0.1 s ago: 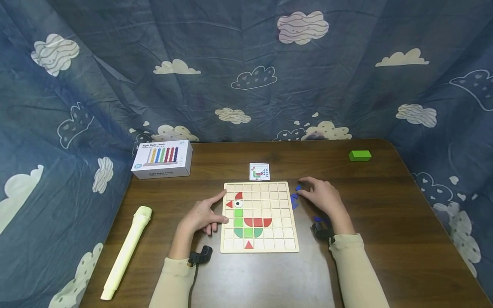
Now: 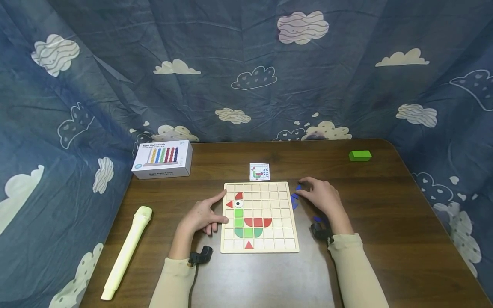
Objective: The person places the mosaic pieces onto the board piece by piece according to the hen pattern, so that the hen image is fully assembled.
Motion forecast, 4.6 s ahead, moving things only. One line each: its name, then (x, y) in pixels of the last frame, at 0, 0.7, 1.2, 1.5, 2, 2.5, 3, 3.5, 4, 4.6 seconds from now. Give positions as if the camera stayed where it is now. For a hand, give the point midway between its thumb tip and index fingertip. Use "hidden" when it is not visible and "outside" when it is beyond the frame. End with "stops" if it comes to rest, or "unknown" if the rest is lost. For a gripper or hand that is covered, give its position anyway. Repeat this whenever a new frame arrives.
blue half-round mosaic piece: (299, 187) (285, 196) (270, 210) stops
blue half-round mosaic piece: (295, 196) (295, 196) (295, 196) (295, 196) (295, 196) (295, 195) (298, 195) (304, 195) (305, 197) (295, 196)
right hand: (304, 186) (290, 195) (274, 211) (273, 211) (273, 212) (302, 193) (306, 194) (310, 194) (310, 197) (302, 194)

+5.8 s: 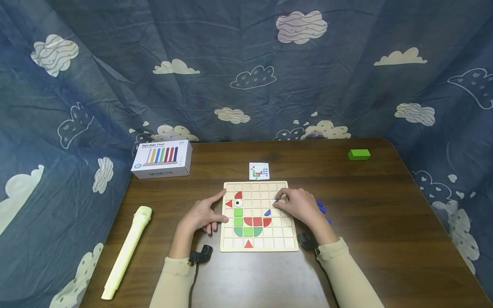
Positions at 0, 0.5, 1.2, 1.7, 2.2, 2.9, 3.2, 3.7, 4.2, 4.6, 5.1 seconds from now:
blue half-round mosaic piece: (294, 204) (294, 204) (295, 205) (298, 202) (302, 204) (278, 210) stops
right hand: (282, 202) (308, 189) (302, 205) (310, 204) (307, 203) (284, 210) (283, 210) (293, 203) (327, 200) (325, 201) (322, 201)

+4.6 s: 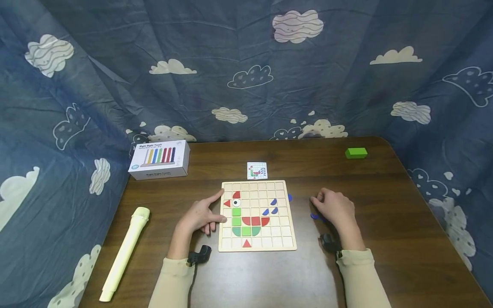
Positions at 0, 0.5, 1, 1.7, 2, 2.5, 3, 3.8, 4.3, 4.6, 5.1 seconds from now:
blue half-round mosaic piece: (313, 198) (315, 202) (304, 202) (276, 219) stops
right hand: (322, 200) (320, 200) (308, 203) (281, 218) (281, 219) (294, 205) (296, 198) (302, 203) (294, 203) (291, 203) (289, 203)

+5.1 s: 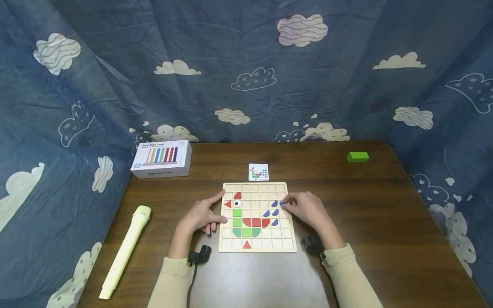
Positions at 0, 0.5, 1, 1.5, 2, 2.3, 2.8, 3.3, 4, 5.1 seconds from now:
blue half-round mosaic piece: hidden hidden (316, 219) (297, 215) (284, 213) stops
blue half-round mosaic piece: (322, 214) (322, 214) (322, 214) (322, 214) (322, 214) (322, 213) (322, 212) (318, 212) (314, 212) (284, 222)
right hand: (290, 205) (308, 199) (323, 216) (304, 216) (291, 213) (302, 208) (326, 212) (325, 211) (324, 206) (292, 223)

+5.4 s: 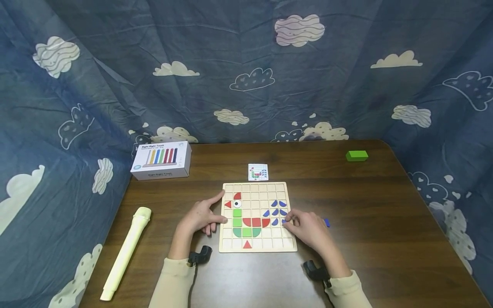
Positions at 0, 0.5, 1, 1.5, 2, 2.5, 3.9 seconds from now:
blue half-round mosaic piece: (327, 223) (327, 223) (327, 223) (326, 223) (298, 208) (295, 204) hidden
right hand: (292, 222) (290, 220) (321, 215) (332, 225) (322, 221) (303, 203) unknown

